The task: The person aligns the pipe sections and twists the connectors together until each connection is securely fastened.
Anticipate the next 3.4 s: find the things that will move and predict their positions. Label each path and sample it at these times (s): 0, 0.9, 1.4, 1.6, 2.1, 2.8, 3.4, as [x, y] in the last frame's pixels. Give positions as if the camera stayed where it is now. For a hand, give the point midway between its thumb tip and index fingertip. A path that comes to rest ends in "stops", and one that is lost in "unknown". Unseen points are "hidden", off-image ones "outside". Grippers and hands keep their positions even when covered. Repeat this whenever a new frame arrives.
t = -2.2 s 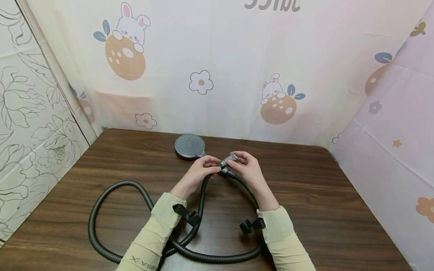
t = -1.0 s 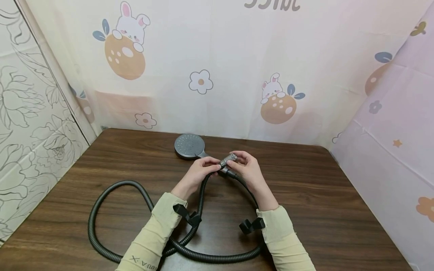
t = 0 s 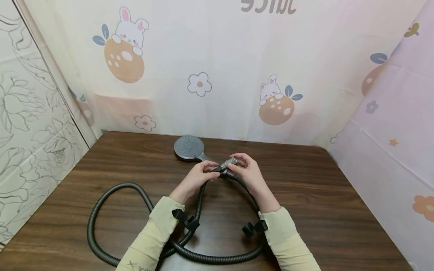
silver metal angle valve: [230, 162] [232, 177] [232, 186] [231, 188] stops
dark grey ribbed shower hose: [199, 205] [194, 209] [192, 211] stops
left hand: [226, 170] [219, 181] [219, 186] [218, 188] stops
right hand: [236, 161] [238, 177] [238, 187] [237, 190] [237, 192] [238, 191] [240, 190]

